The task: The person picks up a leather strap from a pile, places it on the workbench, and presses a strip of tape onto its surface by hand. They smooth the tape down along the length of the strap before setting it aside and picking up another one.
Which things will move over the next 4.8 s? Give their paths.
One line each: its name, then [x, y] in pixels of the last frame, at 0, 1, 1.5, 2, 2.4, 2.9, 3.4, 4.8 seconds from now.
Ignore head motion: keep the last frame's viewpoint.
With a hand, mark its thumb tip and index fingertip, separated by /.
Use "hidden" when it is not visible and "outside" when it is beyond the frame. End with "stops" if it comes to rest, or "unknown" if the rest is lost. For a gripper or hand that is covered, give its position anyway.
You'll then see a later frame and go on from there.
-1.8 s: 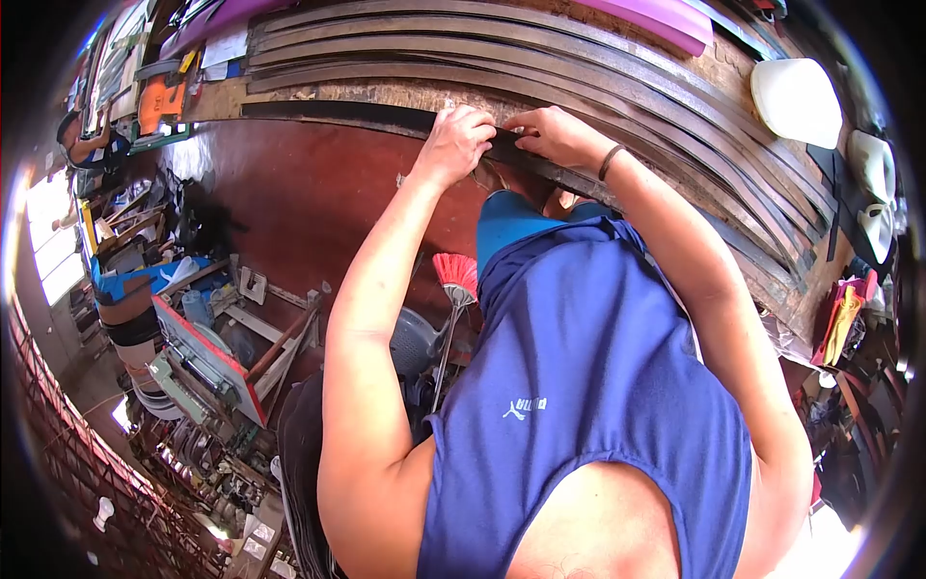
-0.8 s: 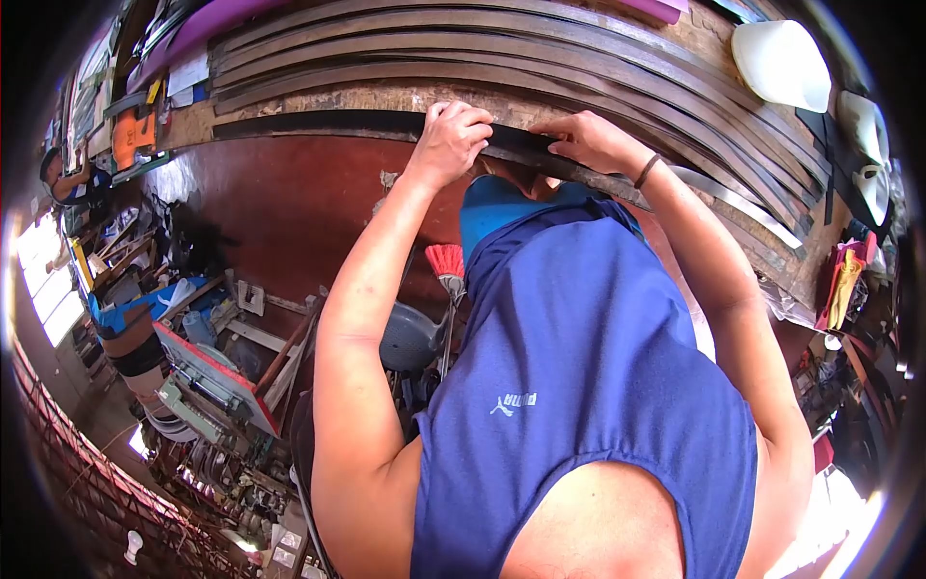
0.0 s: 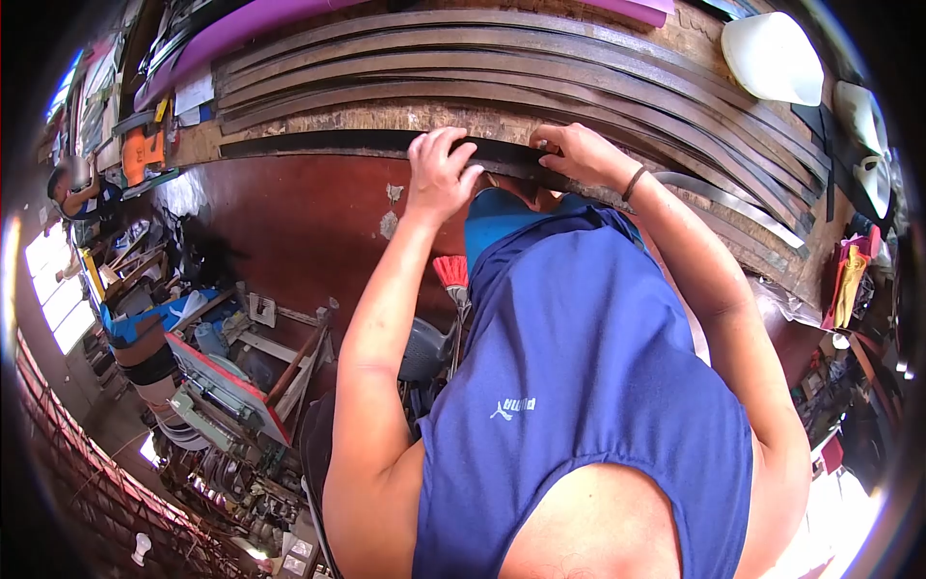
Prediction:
long black strap strip: [499, 151] [490, 151] [525, 158] [544, 162] [546, 161] [519, 155] [502, 152] [493, 149]
left hand: [478, 169]/[474, 148] [517, 176]/[520, 161] [516, 165]/[519, 157] [530, 170]/[533, 161] [554, 176]/[558, 167] [575, 181]/[578, 173] [569, 216]/[564, 160] [491, 161]/[491, 153]
right hand: [545, 162]/[534, 143] [544, 160]/[535, 144] [604, 179]/[589, 147] [614, 183]/[598, 162] [614, 183]/[598, 162] [612, 183]/[598, 165] [613, 182]/[599, 162] [604, 181]/[588, 156]

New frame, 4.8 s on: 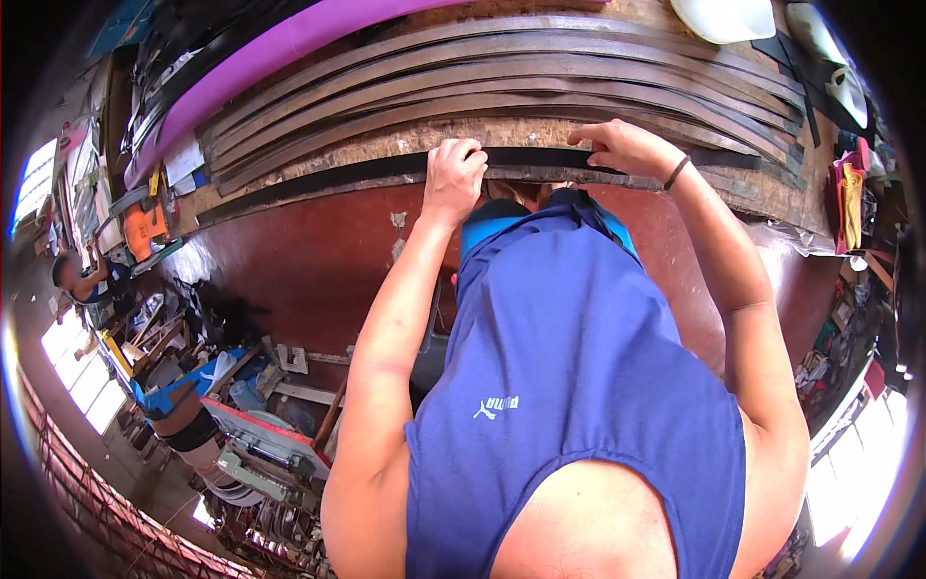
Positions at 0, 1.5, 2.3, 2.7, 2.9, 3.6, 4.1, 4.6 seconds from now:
long black strap strip: [485, 156] [475, 158] [481, 158] [507, 157] [523, 159] [515, 158] [515, 156] [525, 156]
left hand: [486, 168]/[484, 161] [513, 169]/[508, 159] [558, 174]/[560, 159] [462, 176]/[427, 148] [515, 173]/[508, 146] [551, 167]/[553, 156] [572, 168]/[573, 159] [589, 168]/[591, 161]
right hand: [596, 162]/[575, 142] [591, 159]/[577, 147] [591, 160]/[579, 147] [592, 159]/[577, 148] [590, 159]/[576, 148] [610, 166]/[588, 142] [635, 167]/[614, 149] [632, 168]/[615, 151]

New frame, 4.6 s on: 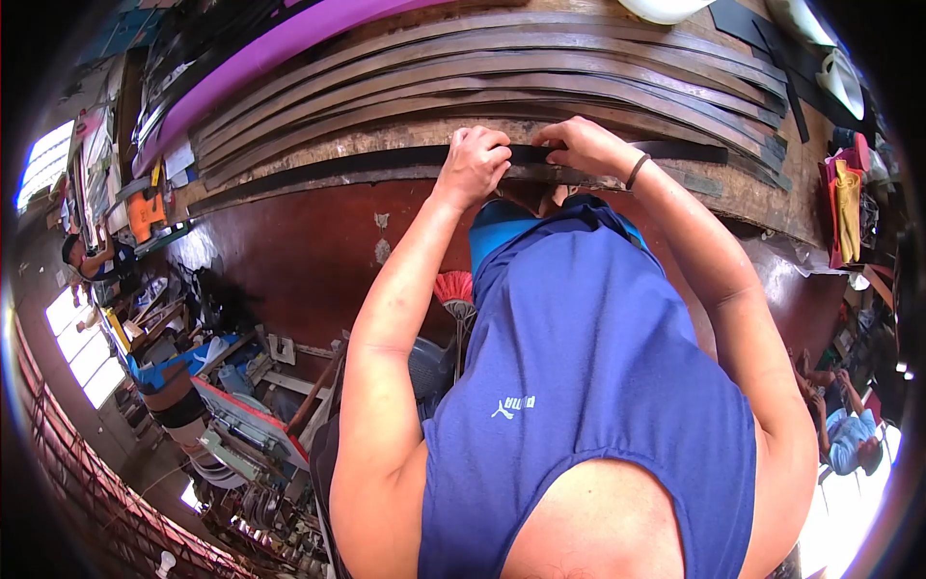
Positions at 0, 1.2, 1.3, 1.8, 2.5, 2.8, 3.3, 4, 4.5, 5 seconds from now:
long black strap strip: [437, 155] [451, 154] [454, 153] [461, 153] [478, 152] [484, 152] [485, 152] [477, 151] [476, 150] [488, 151]
left hand: [507, 164]/[508, 156] [525, 164]/[524, 156] [531, 165]/[531, 157] [550, 166]/[549, 161] [570, 167]/[570, 161] [575, 169]/[575, 162] [582, 170]/[581, 162] [578, 170]/[576, 157] [580, 169]/[579, 160] [590, 170]/[589, 163]
right hand: [553, 161]/[536, 144] [602, 167]/[584, 149] [602, 167]/[585, 150] [602, 167]/[585, 149] [663, 176]/[642, 149] [664, 175]/[645, 158] [632, 172]/[634, 161] [605, 163]/[604, 155] [608, 160]/[611, 149] [632, 170]/[631, 151]

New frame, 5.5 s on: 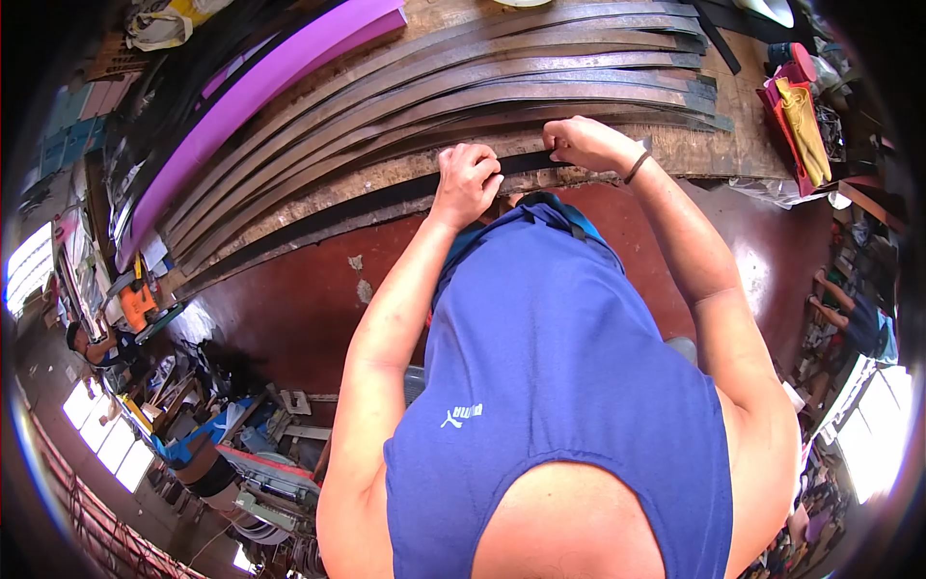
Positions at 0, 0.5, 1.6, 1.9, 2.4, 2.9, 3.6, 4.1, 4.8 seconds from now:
long black strap strip: [398, 193] [396, 193] [398, 192] [406, 189] [412, 189] [385, 196] [380, 198] [409, 189] [422, 184]
left hand: [500, 178]/[496, 172] [501, 178]/[494, 171] [527, 174]/[524, 166] [536, 172]/[535, 164] [537, 171]/[536, 163] [499, 181]/[495, 171] [514, 179]/[510, 169] [529, 174]/[526, 165] [553, 168]/[551, 161]
right hand: [555, 158]/[554, 149] [550, 158]/[550, 146] [548, 157]/[550, 146] [556, 157]/[559, 142] [593, 159]/[589, 147] [543, 160]/[551, 162] [562, 164]/[564, 156] [575, 154]/[568, 143] [570, 153]/[570, 145]

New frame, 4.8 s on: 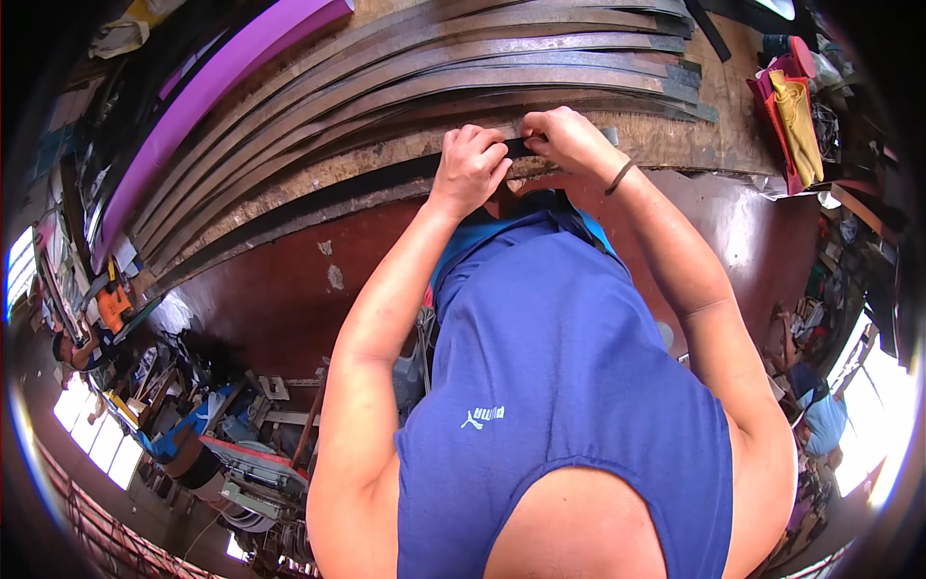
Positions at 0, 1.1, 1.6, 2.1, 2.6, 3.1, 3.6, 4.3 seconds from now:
long black strap strip: [366, 182] [371, 178] [372, 180] [371, 180] [375, 177] [378, 174] [382, 172] [386, 171]
left hand: [508, 161]/[504, 153] [543, 158]/[542, 151] [546, 158]/[545, 150] [561, 157]/[559, 149] [563, 157]/[563, 149] [575, 156]/[575, 149] [580, 155]/[580, 149] [589, 155]/[589, 150]
right hand: [528, 144]/[528, 134] [585, 139]/[574, 130] [585, 141]/[573, 131] [584, 142]/[575, 133] [606, 142]/[602, 124] [602, 138]/[601, 130] [617, 142]/[616, 128] [614, 139]/[618, 132]

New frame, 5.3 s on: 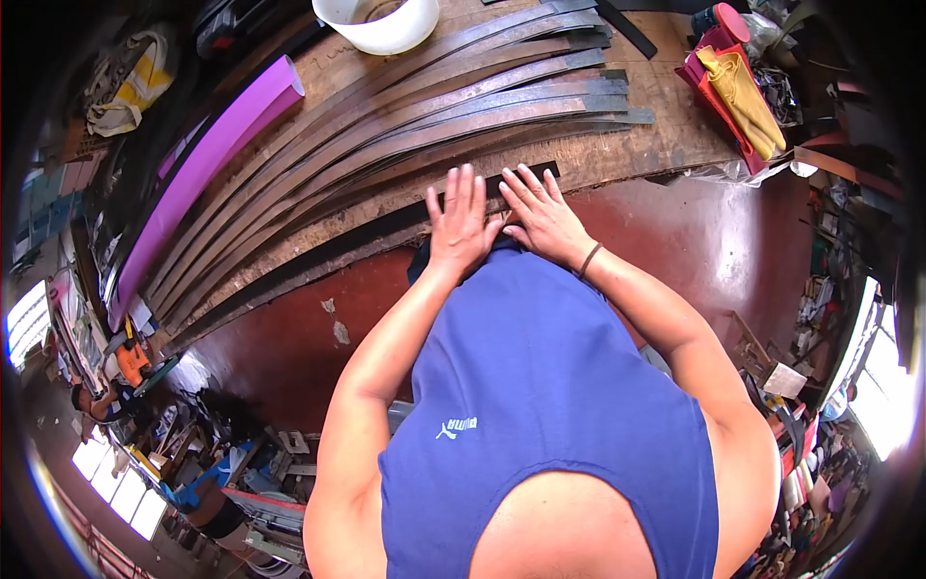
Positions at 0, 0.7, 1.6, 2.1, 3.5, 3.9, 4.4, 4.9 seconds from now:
long black strap strip: [365, 232] [365, 232] [365, 232] [360, 237] [322, 269] [294, 290] [304, 256] [315, 251]
left hand: [500, 222]/[479, 176] [423, 245]/[383, 213] [372, 274]/[339, 236] [422, 233]/[410, 196] [443, 180]/[472, 187] [419, 216]/[450, 208] [368, 245]/[356, 216] [394, 255]/[368, 214]
right hand: [508, 229]/[504, 185] [489, 222]/[489, 169] [456, 228]/[477, 183] [542, 174]/[557, 163] [474, 170]/[467, 160] [454, 170]/[456, 181] [621, 138]/[596, 123] [381, 253]/[375, 209]

